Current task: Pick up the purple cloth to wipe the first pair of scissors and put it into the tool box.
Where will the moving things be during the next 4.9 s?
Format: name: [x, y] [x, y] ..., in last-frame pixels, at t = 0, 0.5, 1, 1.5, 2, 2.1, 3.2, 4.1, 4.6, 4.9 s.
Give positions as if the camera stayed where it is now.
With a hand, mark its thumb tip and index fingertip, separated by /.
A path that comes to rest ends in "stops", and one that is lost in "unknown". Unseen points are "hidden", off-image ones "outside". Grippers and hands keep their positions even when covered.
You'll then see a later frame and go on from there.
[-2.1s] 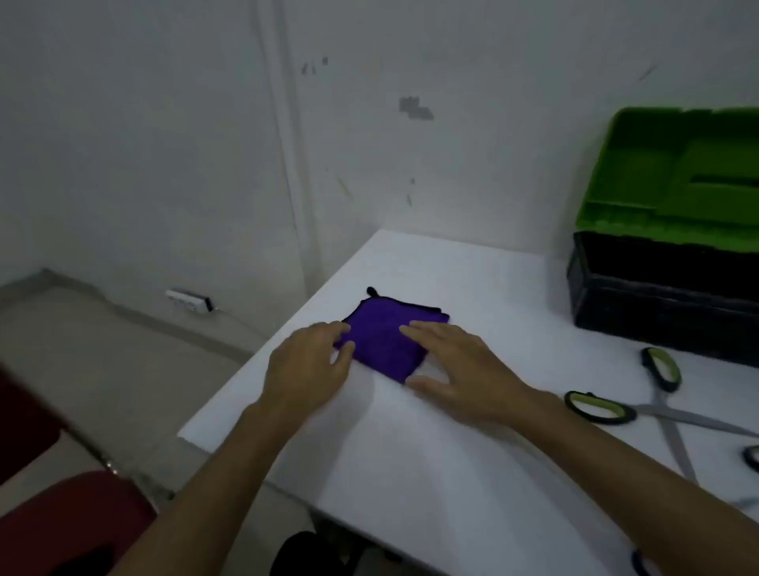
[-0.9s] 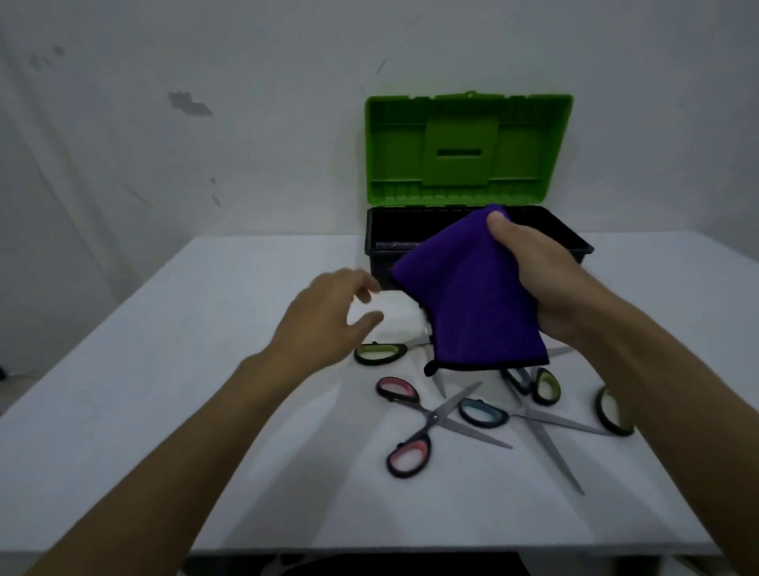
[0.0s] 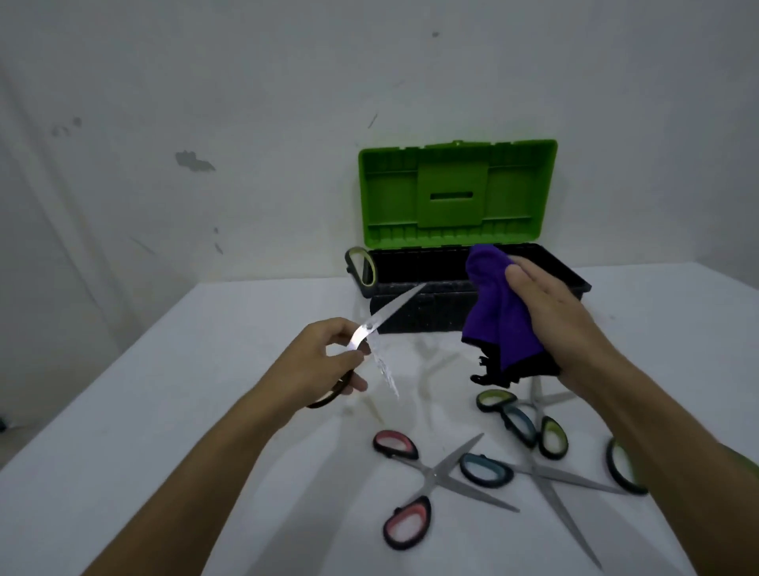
purple cloth: [500, 315] [501, 242] [466, 312] [492, 311] [483, 324] [487, 317] [448, 341] [443, 347] [462, 319] [441, 351]
scissors with black and green handles: [364, 331] [435, 255] [425, 315] [415, 343] [414, 348] [416, 349] [402, 342] [404, 350] [394, 349] [395, 352]
left hand: [360, 349]/[371, 346] [425, 269]/[439, 266] [421, 316]/[425, 329] [413, 339]/[413, 349] [411, 342]/[411, 351] [414, 345]/[414, 353] [404, 340]/[401, 342] [400, 354]/[407, 345] [389, 350]/[395, 346] [389, 355]/[396, 348]
right hand: [506, 263]/[479, 261] [519, 210]/[495, 189] [458, 327]/[444, 287] [498, 320]/[477, 286] [479, 339]/[460, 302] [486, 333]/[469, 300] [445, 356]/[430, 323] [443, 363]/[417, 331] [460, 336]/[446, 301] [436, 370]/[415, 333]

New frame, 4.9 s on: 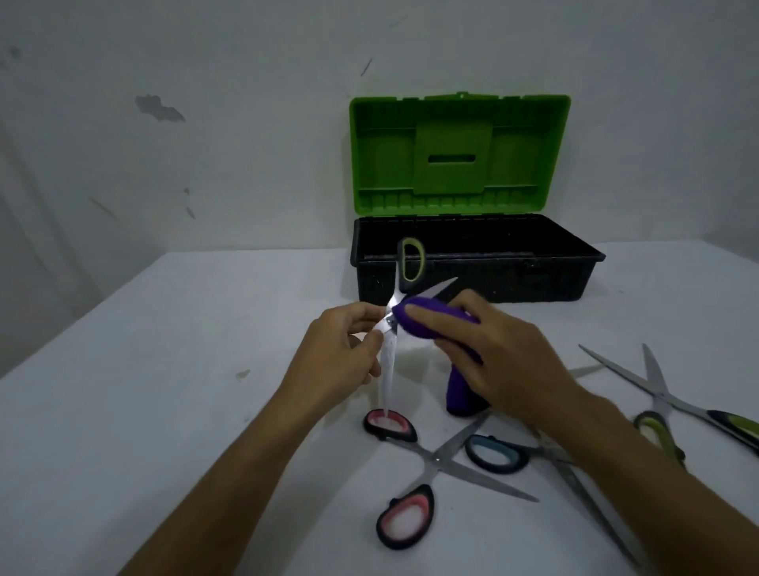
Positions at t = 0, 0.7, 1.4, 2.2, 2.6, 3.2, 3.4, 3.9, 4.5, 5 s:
purple cloth: [446, 318] [437, 314] [437, 337] [430, 335] [425, 332] [436, 340] [435, 336] [438, 312] [433, 311] [451, 292]
scissors with black and green handles: [391, 319] [386, 315] [375, 304] [371, 299] [372, 305] [389, 321] [379, 312] [399, 321] stops
left hand: [383, 324]/[392, 316] [384, 313]/[387, 310] [371, 307]/[375, 303] [362, 306]/[367, 297] [362, 313]/[367, 307] [379, 327]/[384, 315] [374, 318]/[377, 307] [391, 325]/[394, 310] stops
right hand: [440, 340]/[415, 298] [437, 338]/[410, 299] [442, 355]/[400, 332] [436, 364]/[396, 336] [427, 361]/[390, 327] [444, 359]/[401, 338] [445, 358]/[405, 335] [442, 336]/[407, 303] [437, 338]/[405, 305] [457, 323]/[427, 287]

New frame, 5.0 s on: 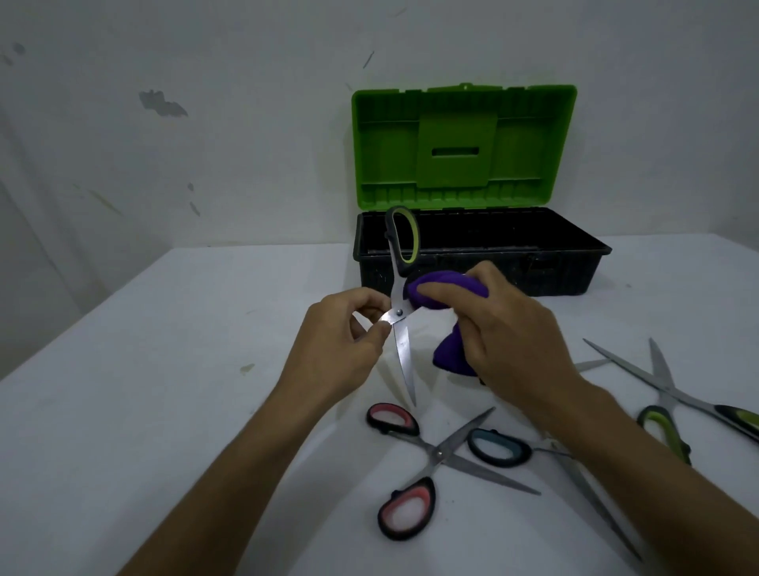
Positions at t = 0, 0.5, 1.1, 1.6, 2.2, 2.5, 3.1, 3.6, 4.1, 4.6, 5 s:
purple cloth: [453, 285] [454, 292] [435, 291] [481, 261] [504, 261] [477, 278] [442, 305] [442, 302] [481, 274] [448, 303] [445, 307]
scissors with black and green handles: [398, 312] [408, 318] [402, 308] [397, 298] [388, 298] [397, 292] [415, 313] [414, 310] [412, 317] [410, 323] [398, 321]
left hand: [390, 316]/[395, 303] [401, 320]/[405, 306] [395, 310]/[399, 301] [387, 303]/[394, 298] [378, 304]/[369, 305] [399, 308]/[372, 290] [406, 326]/[384, 289] [410, 327]/[386, 299] [417, 334]/[387, 314] [411, 324]/[395, 349] [410, 324]/[383, 350]
right hand: [459, 317]/[429, 280] [459, 314]/[425, 292] [447, 318]/[421, 280] [482, 285]/[461, 244] [503, 278]/[485, 234] [476, 298]/[455, 256] [443, 350]/[411, 309] [445, 338]/[410, 300] [477, 296]/[455, 253] [449, 330]/[416, 291] [451, 330]/[414, 295]

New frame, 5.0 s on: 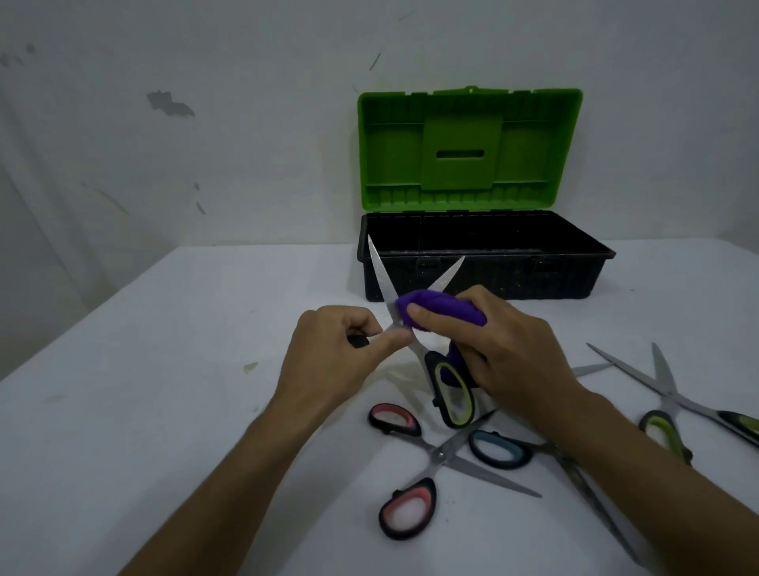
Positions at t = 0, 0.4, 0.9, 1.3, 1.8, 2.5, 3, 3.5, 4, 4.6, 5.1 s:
purple cloth: [448, 309] [453, 300] [458, 297] [484, 274] [469, 310] [431, 317] [454, 291] [462, 287] [437, 317] [434, 312] [438, 322]
scissors with black and green handles: [401, 322] [396, 323] [393, 326] [401, 330] [406, 331] [397, 328] [402, 328] [401, 328] [406, 330] [398, 329] [376, 300]
left hand: [413, 326]/[386, 351] [407, 326]/[378, 354] [405, 329]/[377, 357] [410, 331]/[384, 357] [418, 335]/[390, 362] [407, 331]/[386, 353] [410, 329]/[387, 359] [411, 328]/[386, 358] [414, 328]/[389, 360] [409, 324]/[381, 359] [403, 308]/[393, 331]
right hand: [454, 332]/[417, 297] [451, 327]/[421, 287] [458, 326]/[427, 288] [487, 290]/[459, 252] [452, 309]/[454, 277] [432, 339]/[411, 300] [461, 311]/[441, 277] [469, 309]/[444, 280] [451, 339]/[421, 312] [447, 336]/[421, 313] [447, 318]/[429, 284]

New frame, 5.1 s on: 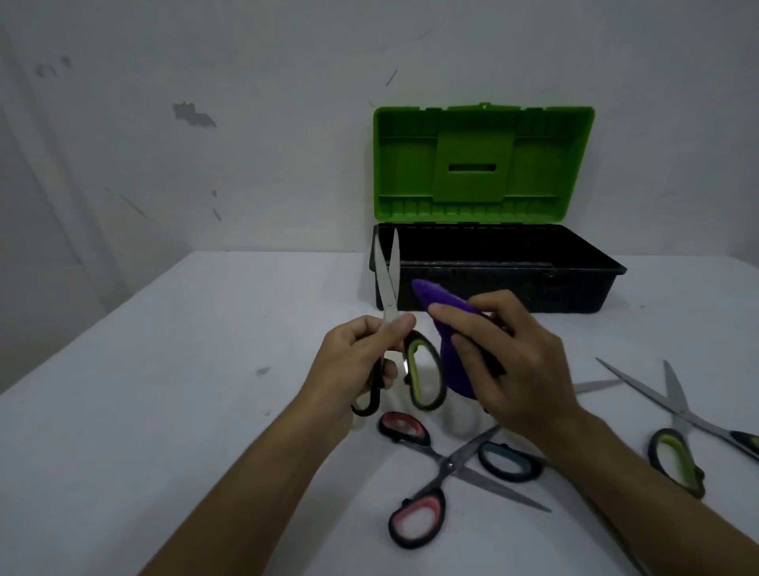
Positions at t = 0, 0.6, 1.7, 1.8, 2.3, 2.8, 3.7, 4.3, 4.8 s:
purple cloth: [451, 333] [474, 323] [437, 331] [449, 317] [437, 326] [429, 343] [488, 325] [462, 312] [489, 304]
scissors with black and green handles: [390, 310] [404, 313] [419, 345] [422, 344] [419, 337] [417, 335] [423, 329] [433, 340] [415, 339]
left hand: [417, 318]/[406, 341] [422, 333]/[423, 345] [427, 363]/[416, 376] [424, 367]/[413, 380] [431, 357]/[424, 368] [437, 386]/[403, 298] [450, 379]/[420, 322] [452, 386]/[425, 349] [377, 358]/[378, 355]
right hand: [459, 329]/[442, 295] [486, 316]/[472, 278] [445, 347]/[425, 317] [461, 328]/[444, 302] [444, 336]/[432, 307] [443, 357]/[425, 327] [494, 319]/[480, 280] [471, 334]/[456, 297] [495, 313]/[482, 272]

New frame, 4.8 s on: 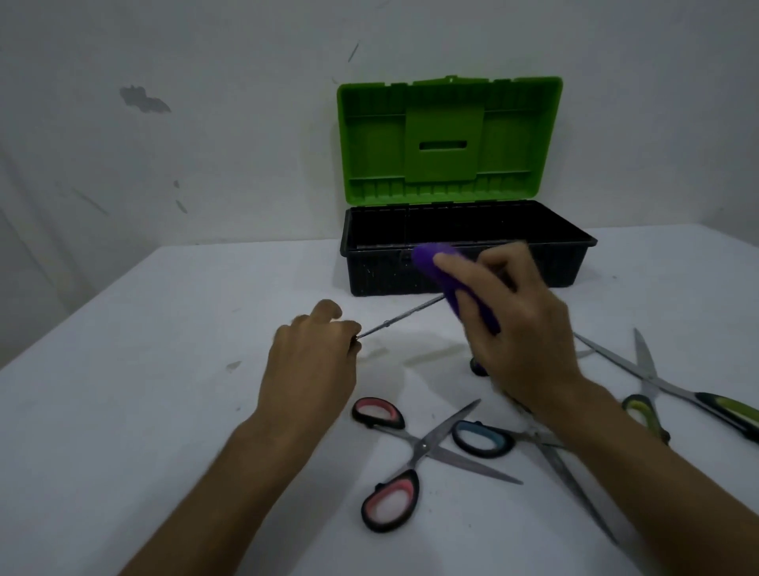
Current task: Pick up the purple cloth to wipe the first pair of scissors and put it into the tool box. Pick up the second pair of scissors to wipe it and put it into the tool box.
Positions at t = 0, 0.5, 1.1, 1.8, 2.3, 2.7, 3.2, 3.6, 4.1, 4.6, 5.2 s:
purple cloth: [455, 283] [410, 305] [439, 295] [457, 308] [448, 306] [439, 317] [484, 288] [424, 309] [505, 245] [511, 174] [505, 196]
scissors with black and green handles: [387, 323] [375, 317] [379, 312] [403, 333] [393, 327] [394, 326] [404, 331] [393, 320] [396, 256] [420, 219] [422, 239]
left hand: [349, 345]/[350, 342] [355, 327]/[346, 331] [393, 342]/[356, 344] [406, 350]/[390, 365] [397, 341]/[376, 366] [399, 339]/[379, 368] [407, 347]/[387, 373] [396, 336]/[382, 355] [390, 261]/[386, 279] [425, 217]/[402, 223] [429, 216]/[416, 223]
right hand: [462, 291]/[447, 250] [420, 327]/[390, 295] [450, 293]/[441, 252] [451, 302]/[443, 268] [451, 297]/[442, 267] [444, 313]/[430, 272] [489, 270]/[485, 234] [425, 309]/[410, 274] [493, 214]/[485, 183] [493, 157]/[484, 139] [492, 178]/[482, 162]

